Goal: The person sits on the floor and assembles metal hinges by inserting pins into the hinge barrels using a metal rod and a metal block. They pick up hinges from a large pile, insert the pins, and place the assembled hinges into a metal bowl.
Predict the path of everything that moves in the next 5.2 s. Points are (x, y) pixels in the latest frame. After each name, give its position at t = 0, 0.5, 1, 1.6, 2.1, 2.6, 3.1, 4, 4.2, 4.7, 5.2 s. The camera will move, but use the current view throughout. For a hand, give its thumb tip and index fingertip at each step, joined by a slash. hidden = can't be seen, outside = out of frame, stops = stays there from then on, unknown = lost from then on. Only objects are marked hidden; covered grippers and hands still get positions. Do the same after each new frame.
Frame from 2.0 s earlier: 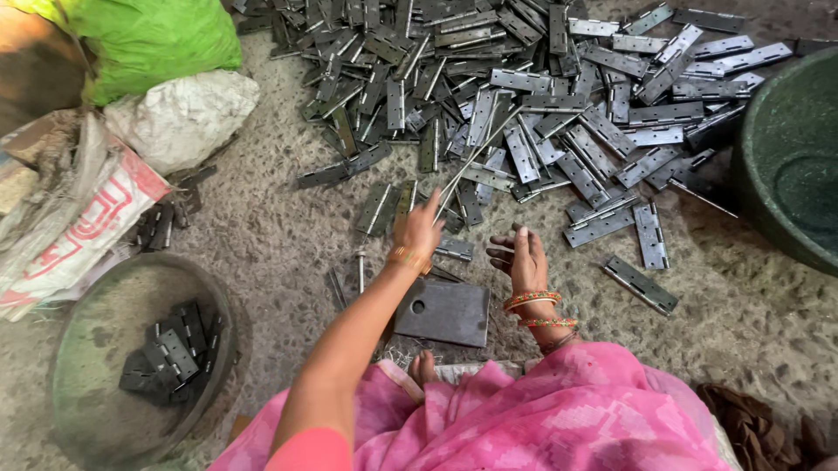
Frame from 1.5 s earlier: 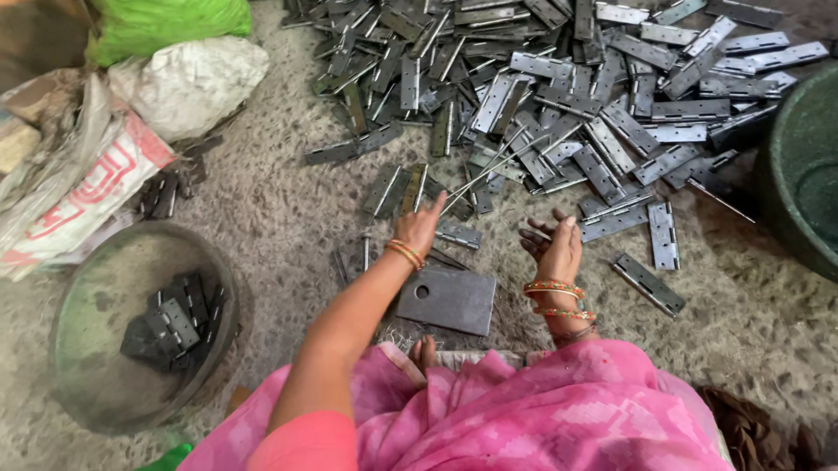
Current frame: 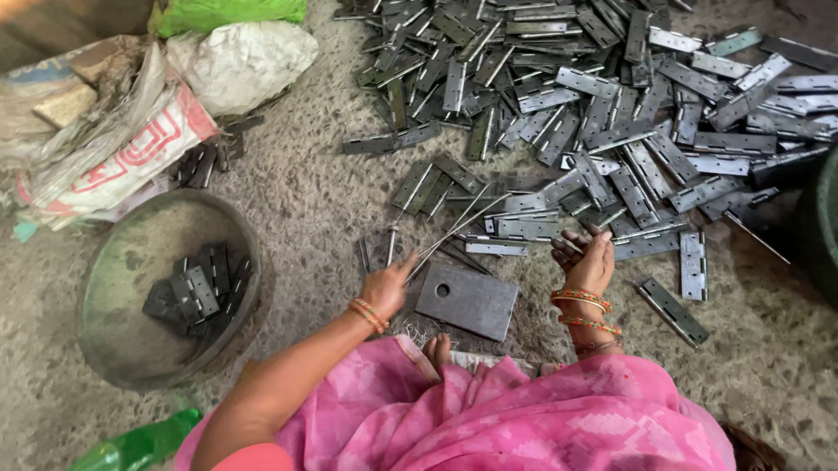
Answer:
bent wire hook: (452, 233) (389, 113) (433, 99) (396, 197) (377, 135) (410, 213) (421, 92) (409, 132) (432, 110) (421, 201) (341, 213)
left hand: (405, 272)/(421, 240) (386, 169)/(377, 142) (414, 145)/(410, 145) (384, 231)/(382, 200) (371, 192)/(363, 179) (382, 259)/(381, 227) (407, 148)/(396, 139) (405, 195)/(392, 165) (412, 158)/(407, 156) (403, 244)/(404, 215) (356, 267)/(332, 246)
right hand: (609, 233)/(589, 225) (608, 232)/(586, 226) (602, 233)/(581, 227) (597, 229)/(577, 225) (597, 230)/(576, 225) (597, 229)/(576, 224) (599, 234)/(578, 229) (600, 231)/(578, 226) (601, 234)/(579, 229) (597, 226)/(575, 221) (680, 247)/(651, 230)

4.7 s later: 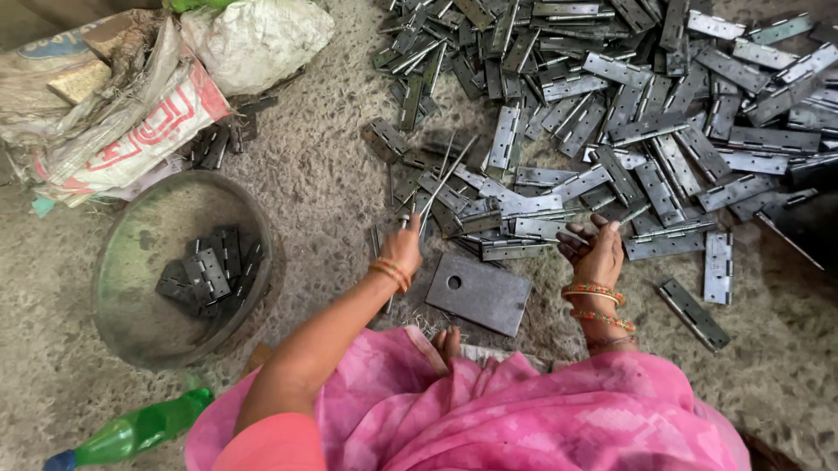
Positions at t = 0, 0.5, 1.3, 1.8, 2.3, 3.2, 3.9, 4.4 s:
bent wire hook: (436, 190) (354, 199) (337, 258) stops
stack of dark metal hinges: hidden hidden hidden hidden hidden (604, 256) (585, 242) (615, 259)
left hand: (415, 233)/(417, 203) (367, 254)/(344, 232) (433, 246)/(432, 224) (478, 220)/(485, 210) (492, 222)/(498, 216) (507, 249)/(511, 247) (536, 224)/(537, 218) (515, 206)/(521, 197)
right hand: (618, 222)/(594, 215) (705, 247)/(675, 228) (662, 248)/(634, 241) (616, 243)/(596, 239) (571, 248)/(563, 250) (629, 239)/(629, 248) (615, 236)/(592, 239) (622, 248)/(624, 250)

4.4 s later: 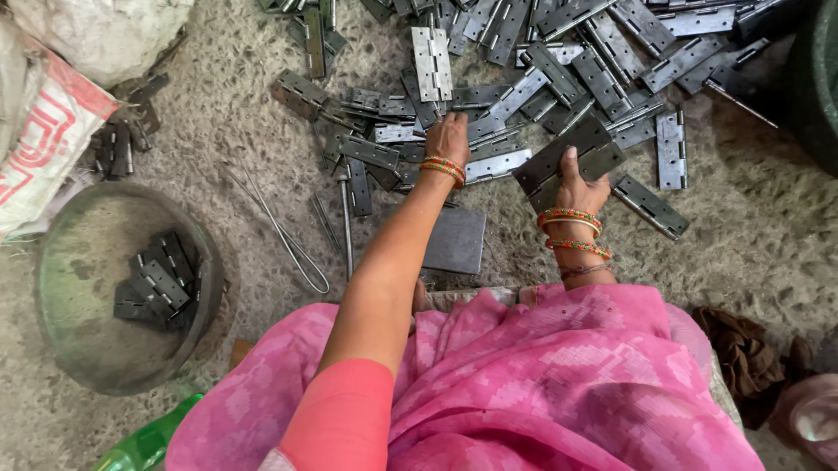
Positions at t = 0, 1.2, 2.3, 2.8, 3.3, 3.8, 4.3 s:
metal rod with bolt head: (347, 228) (347, 228) (344, 205) (343, 149) (388, 217) (412, 231) (434, 211)
stack of dark metal hinges: (568, 162) (528, 175) (463, 195) (454, 198) stops
left hand: (458, 131)/(461, 118) (441, 147)/(433, 131) (362, 226)/(353, 223) (360, 206)/(353, 191) (408, 237)/(396, 210) (415, 247)/(409, 218) (423, 239)/(414, 212)
right hand: (573, 149)/(576, 150) (539, 147)/(528, 154) (452, 203)/(460, 180) (444, 207)/(450, 183) (446, 205)/(449, 180) (447, 201)/(447, 177) (449, 205)/(447, 184)

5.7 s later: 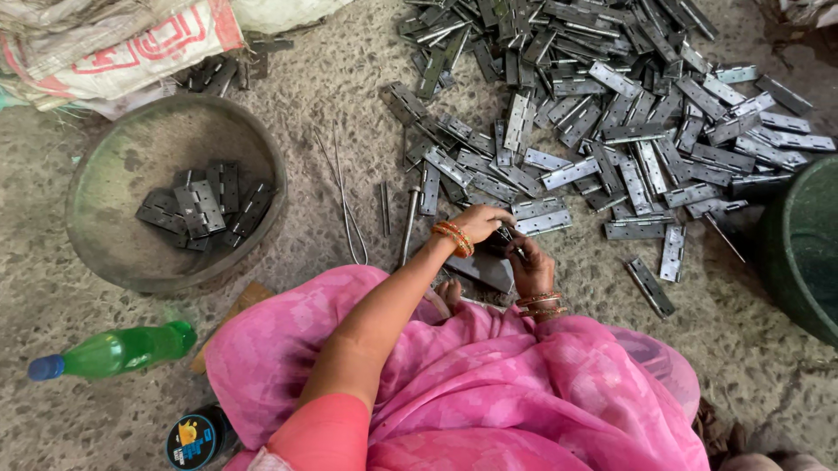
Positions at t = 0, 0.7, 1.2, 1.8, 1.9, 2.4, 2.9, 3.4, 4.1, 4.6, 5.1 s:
metal rod with bolt head: (409, 229) (409, 229) (409, 229) (409, 229) (409, 229) (409, 229) (408, 225) (391, 218) (512, 237) (526, 200) (517, 111)
stack of dark metal hinges: (504, 238) (537, 260) (542, 252) (516, 246) (503, 249) (515, 250) (513, 243) (514, 243) (506, 240) (504, 234) (502, 227)
dark steel hinge: hidden (496, 225) (292, 145) (200, 167) stops
left hand: (499, 233)/(515, 229) (474, 217)/(483, 205) (285, 155)/(296, 163) (476, 228)/(464, 244) (473, 229)/(469, 232) (500, 248)/(508, 234) (418, 246)/(404, 236) (405, 237)/(401, 244) (490, 248)/(489, 223) (486, 237)/(480, 206) (474, 217)/(468, 188)
right hand: (510, 253)/(509, 247) (556, 252)/(559, 245) (562, 243)/(567, 239) (546, 248)/(553, 245) (532, 250)/(539, 244) (501, 260)/(521, 230) (512, 243)/(515, 239) (514, 241)/(521, 228) (502, 238)/(507, 227) (496, 234)/(502, 219) (504, 224)/(508, 216)

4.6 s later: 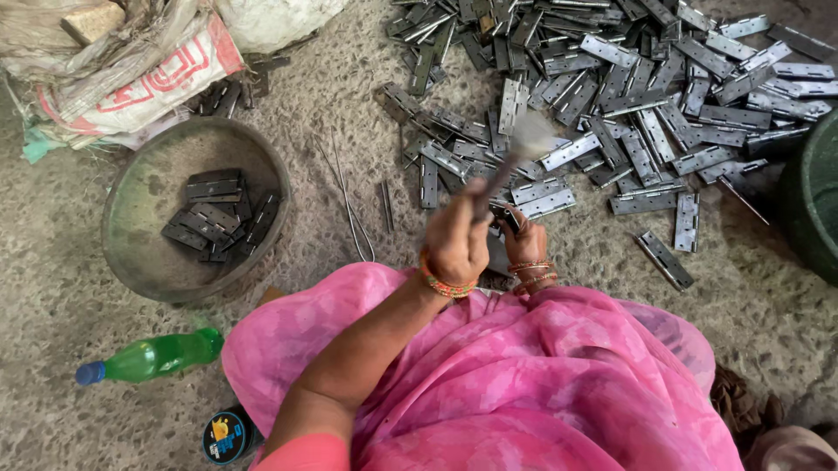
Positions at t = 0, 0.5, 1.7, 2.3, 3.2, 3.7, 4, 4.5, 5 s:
metal rod with bolt head: (500, 177) (484, 92) (489, 197) (503, 201) (481, 197) (492, 146) (480, 184) (480, 199) (394, 92)
left hand: (473, 219)/(462, 189) (462, 202)/(451, 173) (476, 212)/(473, 194) (484, 211)/(484, 183) (471, 208)/(467, 184) (466, 196)/(455, 167) (469, 207)/(465, 186) (460, 214)/(458, 186) (417, 195)/(400, 168)
right hand: (500, 220)/(504, 204) (507, 209)/(511, 200) (498, 210)/(502, 203) (501, 207)/(503, 198) (494, 204)/(503, 198) (495, 205)/(503, 202) (499, 205)/(507, 206) (490, 210)/(497, 200) (501, 218)/(506, 208)

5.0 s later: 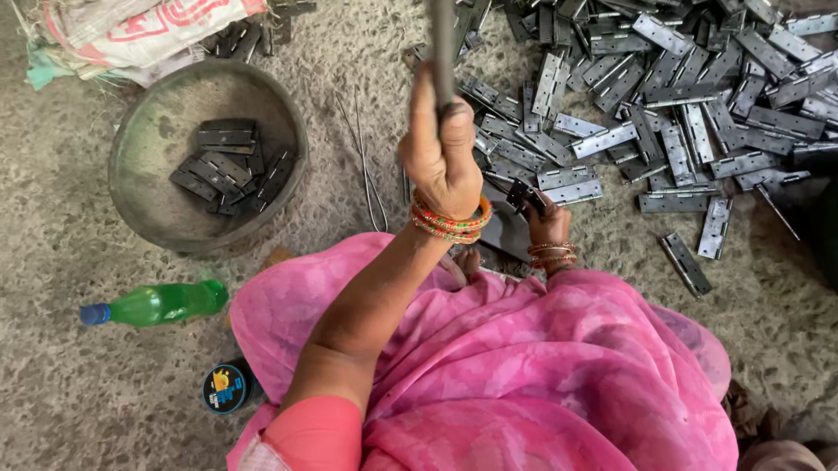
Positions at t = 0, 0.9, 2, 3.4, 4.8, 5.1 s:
metal rod with bolt head: (443, 52) (508, 139) (399, 200) stops
stack of dark metal hinges: (525, 198) (524, 199) (505, 225) hidden hidden hidden
folded gray hinge: (452, 158) (452, 158) (452, 158) (452, 149) (489, 202) (509, 205)
left hand: (448, 170)/(433, 138) (476, 198)/(475, 178) (483, 205)/(484, 210) (438, 170)/(423, 154) (470, 215)/(473, 207) (499, 229)/(487, 217)
right hand: (523, 201)/(529, 192) (524, 198)/(530, 188) (525, 208)/(522, 214) (588, 203)/(583, 196) (544, 214)/(540, 211) (522, 224)/(522, 223)

